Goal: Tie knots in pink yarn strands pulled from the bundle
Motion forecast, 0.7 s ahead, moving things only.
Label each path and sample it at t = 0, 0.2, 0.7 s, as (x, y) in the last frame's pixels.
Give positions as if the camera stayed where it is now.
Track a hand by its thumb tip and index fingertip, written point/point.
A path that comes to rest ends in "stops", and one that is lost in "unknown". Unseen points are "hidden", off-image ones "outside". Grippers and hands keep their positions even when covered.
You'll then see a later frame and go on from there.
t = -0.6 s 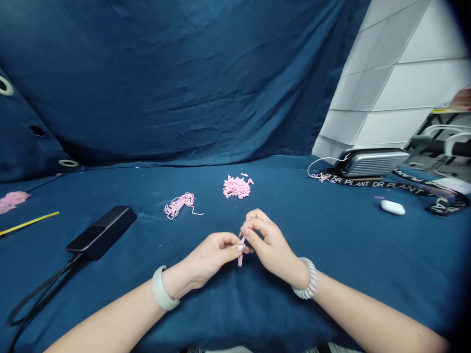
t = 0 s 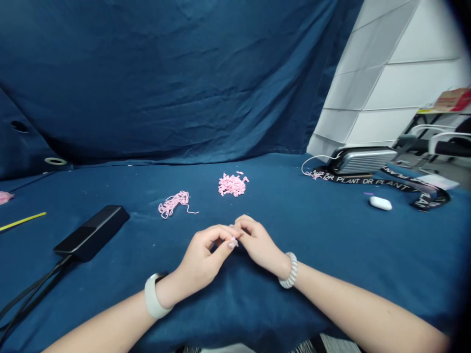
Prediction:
short pink yarn strand: (234, 241) (230, 225) (223, 222)
left hand: (235, 240)/(237, 249) (232, 235)/(233, 235) (225, 222)/(225, 221)

